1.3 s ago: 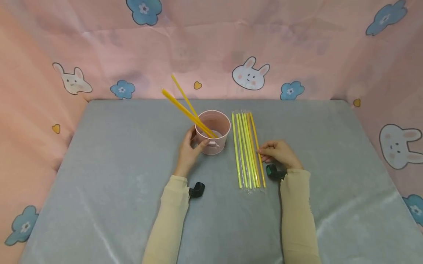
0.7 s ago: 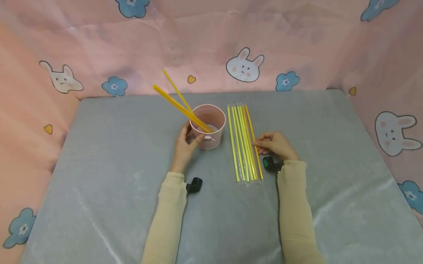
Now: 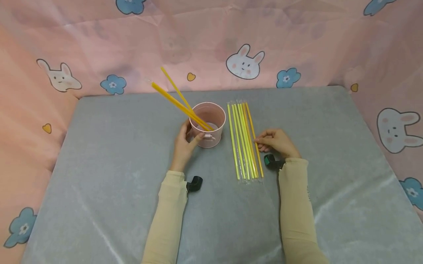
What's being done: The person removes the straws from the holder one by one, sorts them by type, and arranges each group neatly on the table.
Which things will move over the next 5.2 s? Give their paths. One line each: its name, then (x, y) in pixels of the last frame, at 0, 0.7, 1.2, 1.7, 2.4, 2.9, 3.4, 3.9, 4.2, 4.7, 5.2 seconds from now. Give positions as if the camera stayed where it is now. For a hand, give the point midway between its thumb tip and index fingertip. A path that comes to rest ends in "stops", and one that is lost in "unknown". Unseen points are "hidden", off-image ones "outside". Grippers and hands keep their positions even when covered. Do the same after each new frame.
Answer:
orange wrapped straw: (182, 107) (182, 107) (182, 107) (182, 107) (180, 105) (180, 107) (184, 98) (190, 93) (197, 90) (213, 84) (246, 81)
right hand: (261, 141) (262, 135) (248, 122) (208, 112) (199, 116) (199, 118) (199, 116) (200, 112) (202, 109) (213, 105) (234, 100)

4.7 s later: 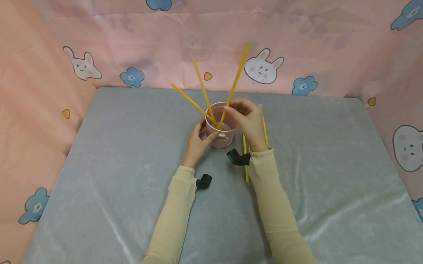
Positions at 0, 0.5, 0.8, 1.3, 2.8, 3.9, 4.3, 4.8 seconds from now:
orange wrapped straw: (234, 86) (269, 86) (292, 89) (319, 91) (293, 123) (275, 139) (276, 140) (275, 142)
right hand: (231, 106) (254, 103) (271, 103) (291, 103) (292, 129) (276, 141) stops

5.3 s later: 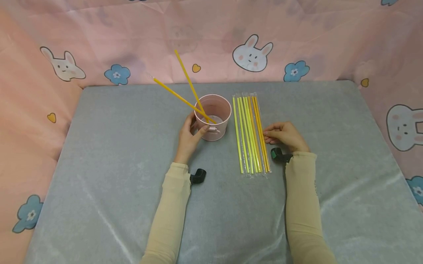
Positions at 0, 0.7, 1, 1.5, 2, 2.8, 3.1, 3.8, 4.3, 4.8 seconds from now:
orange wrapped straw: (191, 84) (191, 84) (191, 84) (191, 84) (191, 84) (191, 84) (191, 83) (189, 87) (193, 80) (202, 78)
right hand: (269, 133) (270, 130) (272, 127) (272, 119) (241, 107) (206, 101) (206, 103) (204, 108) (204, 106) (208, 101)

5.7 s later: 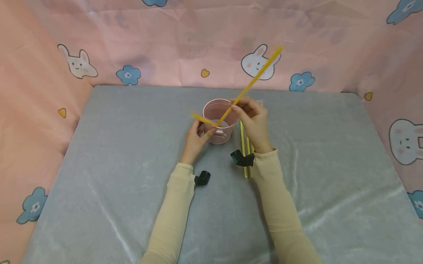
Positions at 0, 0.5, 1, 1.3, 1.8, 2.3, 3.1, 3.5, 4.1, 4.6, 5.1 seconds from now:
orange wrapped straw: (250, 87) (289, 84) (318, 89) (318, 88) (309, 97) (289, 117) (274, 132) (272, 133) stops
right hand: (238, 105) (264, 101) (285, 103) (291, 106) (298, 116) (289, 127) (278, 136) (275, 139) stops

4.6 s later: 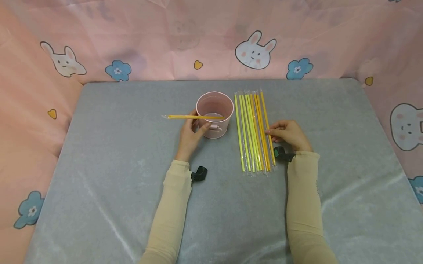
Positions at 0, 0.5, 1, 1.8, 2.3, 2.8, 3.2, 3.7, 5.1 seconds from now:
orange wrapped straw: (195, 117) (195, 117) (195, 117) (195, 117) (195, 117) (195, 117) (195, 117) (195, 117) (243, 90)
right hand: (273, 132) (273, 132) (272, 133) (272, 133) (272, 127) (237, 116) (218, 116) (210, 120) (236, 107)

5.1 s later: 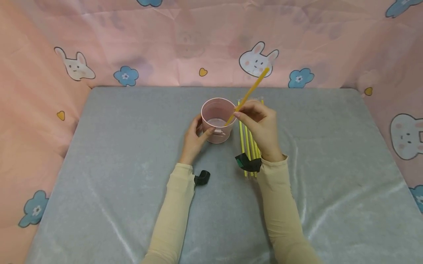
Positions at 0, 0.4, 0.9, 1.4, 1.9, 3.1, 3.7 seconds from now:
orange wrapped straw: (247, 96) (272, 94) (296, 103) (318, 102) (332, 97) (285, 120) (275, 133)
right hand: (240, 112) (258, 107) (278, 109) (298, 106) (314, 106) (288, 122) (280, 131)

